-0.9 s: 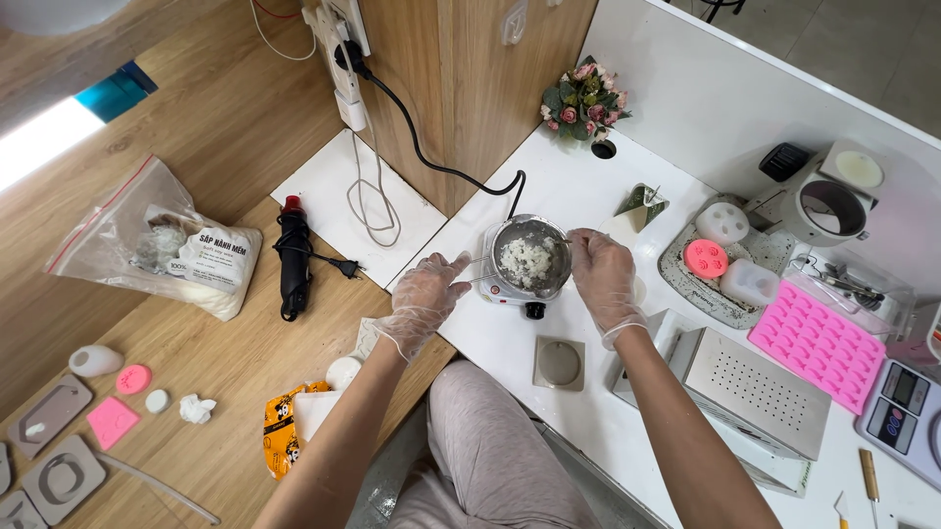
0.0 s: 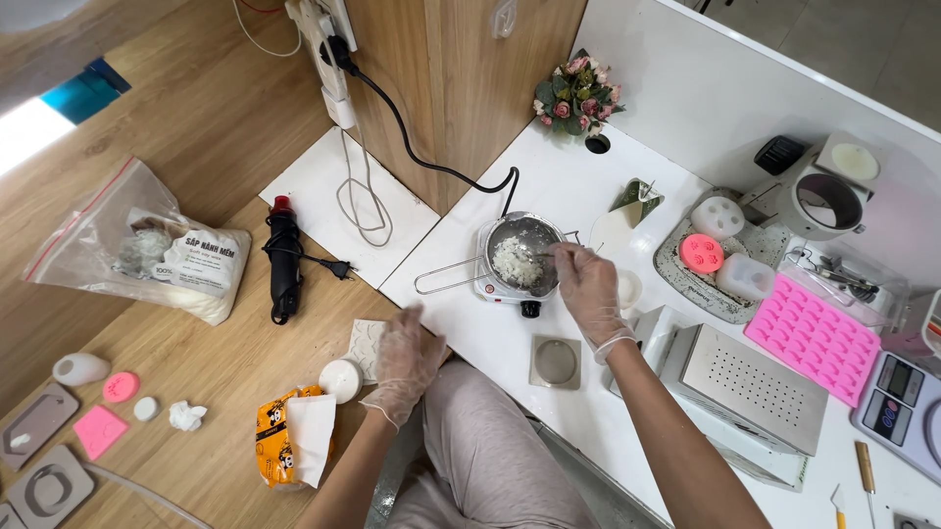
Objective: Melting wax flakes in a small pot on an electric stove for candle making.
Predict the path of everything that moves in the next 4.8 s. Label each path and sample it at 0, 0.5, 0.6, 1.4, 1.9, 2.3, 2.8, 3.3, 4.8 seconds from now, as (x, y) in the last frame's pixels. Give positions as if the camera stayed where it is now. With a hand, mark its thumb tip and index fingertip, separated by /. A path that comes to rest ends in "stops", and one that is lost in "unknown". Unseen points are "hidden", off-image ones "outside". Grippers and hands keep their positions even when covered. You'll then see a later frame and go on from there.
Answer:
small gold stirring spoon: (547, 253) (560, 262) (565, 267) (565, 267) (550, 261) (536, 264) (541, 263) (543, 261) (540, 270)
left hand: (439, 333)/(412, 298) (443, 351)/(449, 314) stops
right hand: (559, 253)/(548, 254) (564, 262)/(568, 254) (562, 278)/(589, 255) (523, 316)/(536, 320) (568, 257)/(568, 250) (552, 260)/(546, 259) (554, 264)/(549, 259) (558, 264)/(554, 259) (553, 269)/(551, 275)

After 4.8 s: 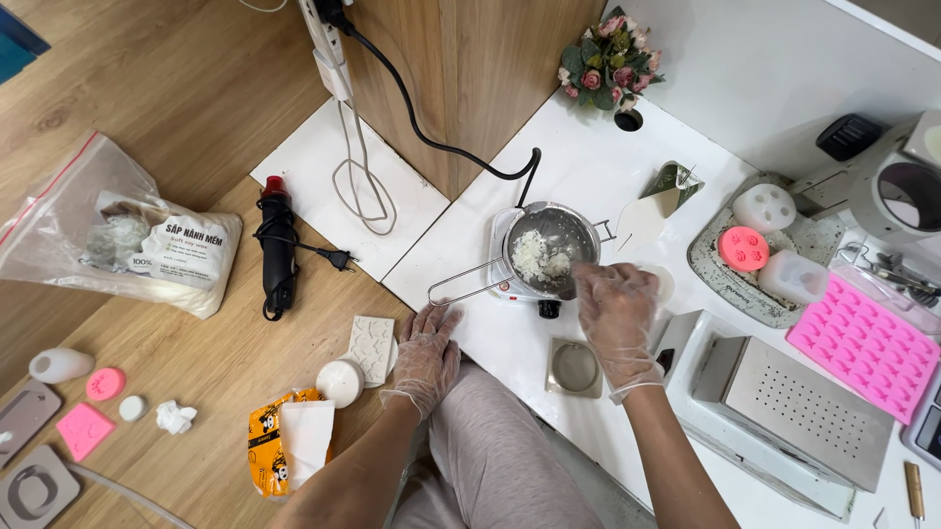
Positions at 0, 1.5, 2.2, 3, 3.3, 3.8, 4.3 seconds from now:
small gold stirring spoon: (568, 269) (567, 267) (585, 256) (590, 235) (558, 249) (604, 256) (600, 279)
right hand: (583, 270)/(582, 277) (581, 282)/(572, 278) (609, 254)/(601, 256) (610, 241)/(598, 236) (587, 249)/(576, 245) (637, 267)/(630, 252) (629, 357)/(637, 354)

